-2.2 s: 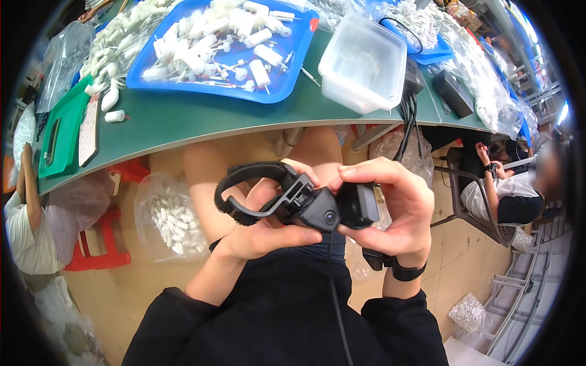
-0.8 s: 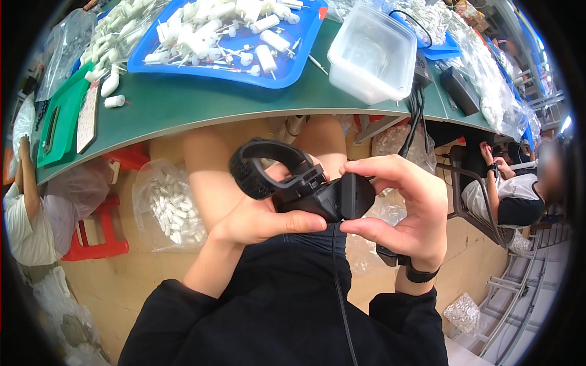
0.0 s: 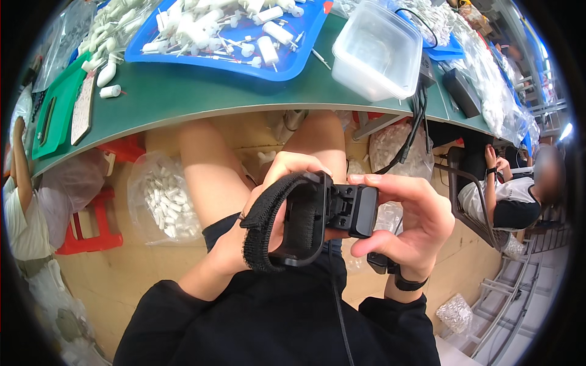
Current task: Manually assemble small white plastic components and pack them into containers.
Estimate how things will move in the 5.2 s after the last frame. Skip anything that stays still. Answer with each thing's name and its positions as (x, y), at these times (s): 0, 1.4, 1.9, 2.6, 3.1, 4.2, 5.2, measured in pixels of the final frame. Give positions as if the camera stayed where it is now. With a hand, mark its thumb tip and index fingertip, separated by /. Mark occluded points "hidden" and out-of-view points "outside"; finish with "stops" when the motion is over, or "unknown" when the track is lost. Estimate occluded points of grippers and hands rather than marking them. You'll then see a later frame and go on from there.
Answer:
black wrist camera with strap: (307, 215) (294, 206) (292, 205) (301, 202) (304, 208) (340, 276) (336, 243)
black wrist camera with strap: (388, 266) (379, 272) (389, 255) (357, 255) (356, 265) hidden (387, 278)
black lens cap: (364, 211) (365, 212) (350, 227) (363, 209) (362, 213) (361, 254) hidden
left hand: (339, 237)/(323, 170) (326, 264)/(313, 172) (314, 269)/(320, 178) (338, 246)/(339, 214) (347, 251)/(340, 205) (321, 252)/(338, 235) (336, 235)/(337, 196)
right hand: (344, 254)/(369, 178) (345, 265)/(370, 172) (333, 267)/(348, 191) (357, 247)/(357, 182) (369, 261)/(360, 202) (369, 276)/(326, 212) (354, 197)/(310, 185)

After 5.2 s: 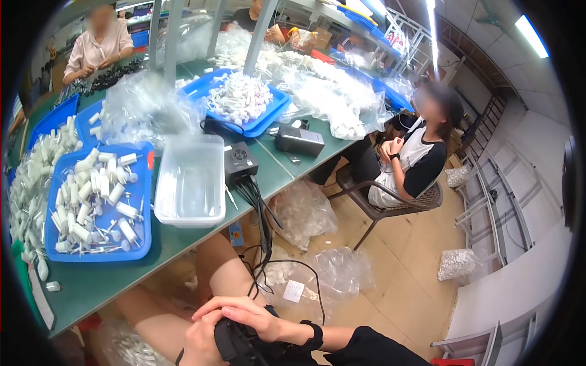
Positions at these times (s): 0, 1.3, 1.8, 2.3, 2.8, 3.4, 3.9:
black wrist camera with strap: (240, 343) (90, 198) (98, 206) (95, 210) stops
black wrist camera with strap: (298, 343) (286, 323) (282, 322) (280, 322) (238, 269) (225, 287) (236, 311)
left hand: (246, 334)/(222, 312) (106, 213)/(75, 205) (118, 218)/(85, 212) (110, 224)/(73, 218) (259, 283)/(231, 235) (233, 301)/(221, 280) (241, 326)/(237, 304)
right hand: (225, 312)/(199, 316) (203, 280)/(191, 262) (207, 266)/(194, 252) (214, 256)/(199, 247) (174, 118)/(150, 133) (136, 195)/(133, 201) (159, 257)/(162, 258)

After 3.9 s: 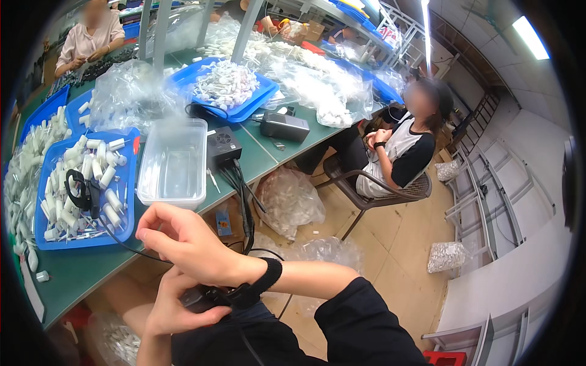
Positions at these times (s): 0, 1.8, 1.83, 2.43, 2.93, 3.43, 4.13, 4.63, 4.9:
black wrist camera with strap: (220, 295) (145, 282) (144, 283) (167, 280) (159, 261) (168, 247) (175, 261) stops
clear plastic container: (174, 162) (174, 162) (174, 162) (174, 162) (174, 162) (174, 162) (174, 162) (154, 156) (157, 153)
left hand: (224, 310)/(220, 287) (126, 273)/(152, 258) (125, 274)/(152, 258) (146, 268)/(155, 256) (123, 259)/(148, 239) (171, 268)/(147, 231) (171, 274)/(158, 248) (173, 279)/(159, 253) (169, 275)/(158, 248)
right hand: (142, 234)/(145, 236) (164, 285)/(132, 263) (164, 290)/(132, 265) (184, 272)/(162, 241) (217, 239)/(207, 212) (189, 284)/(188, 246) (236, 191)/(239, 175) (168, 198)/(167, 171) (186, 173)/(195, 142)

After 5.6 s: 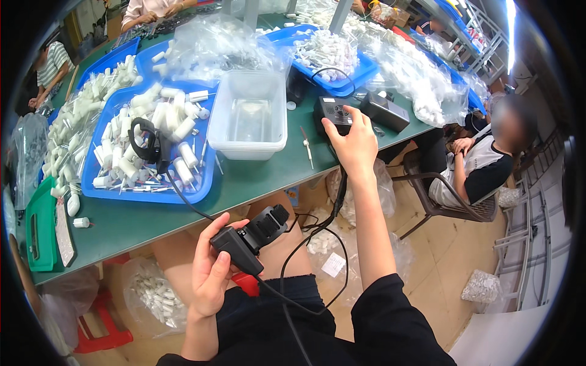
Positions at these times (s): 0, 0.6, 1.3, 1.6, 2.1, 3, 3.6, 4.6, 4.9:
black wrist camera with strap: (249, 238) (246, 241) (263, 242) (267, 248) (268, 255) (319, 246) (310, 263) (299, 273) (298, 277)
black lens cap: hidden hidden hidden hidden hidden (352, 212) (323, 238) (304, 252) (303, 264)
left hand: (224, 251)/(222, 213) (223, 258)/(220, 225) (249, 268)/(243, 234) (256, 270)/(249, 237) (255, 275)/(251, 240) (314, 255)/(309, 215) (310, 275)/(299, 237) (308, 287)/(288, 236) (310, 292)/(289, 243)
right hand: (327, 122)/(346, 111) (360, 119)/(371, 113) (378, 98)/(380, 93) (378, 98)/(387, 96) (387, 89)/(396, 87) (376, 199)/(350, 172) (335, 239)/(333, 220) (310, 273)/(302, 234) (294, 283)/(314, 255)

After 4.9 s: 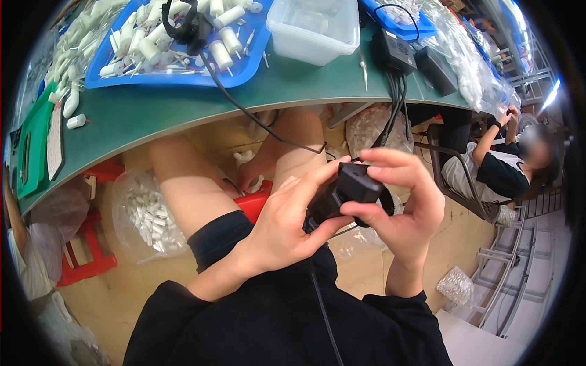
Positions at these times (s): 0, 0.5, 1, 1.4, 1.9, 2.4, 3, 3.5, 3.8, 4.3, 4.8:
black wrist camera with strap: (341, 201) (345, 212) (348, 214) (362, 232) (355, 228) (338, 194) (340, 113) (384, 80) (372, 43) stops
black lens cap: (359, 183) (360, 208) (363, 208) (376, 216) (364, 219) (345, 158) (319, 67) (369, 60) hidden hidden hidden
left hand: (346, 224)/(342, 156) (345, 230)/(351, 167) (349, 235)/(355, 179) (355, 242)/(362, 199) (361, 241)/(361, 192) (349, 193)/(350, 117) (342, 77)/(321, 59) (381, 94)/(368, 72) (374, 100)/(342, 67) (369, 95)/(334, 71) (360, 122)/(348, 83)
right hand: (340, 206)/(376, 175) (340, 228)/(368, 188) (355, 230)/(371, 184) (359, 239)/(364, 188) (349, 249)/(353, 153) (367, 148)/(371, 66) (397, 81)/(370, 73) (401, 78)/(401, 75) (373, 33)/(385, 39) (433, 54)/(432, 52) (359, 14)/(365, 16)

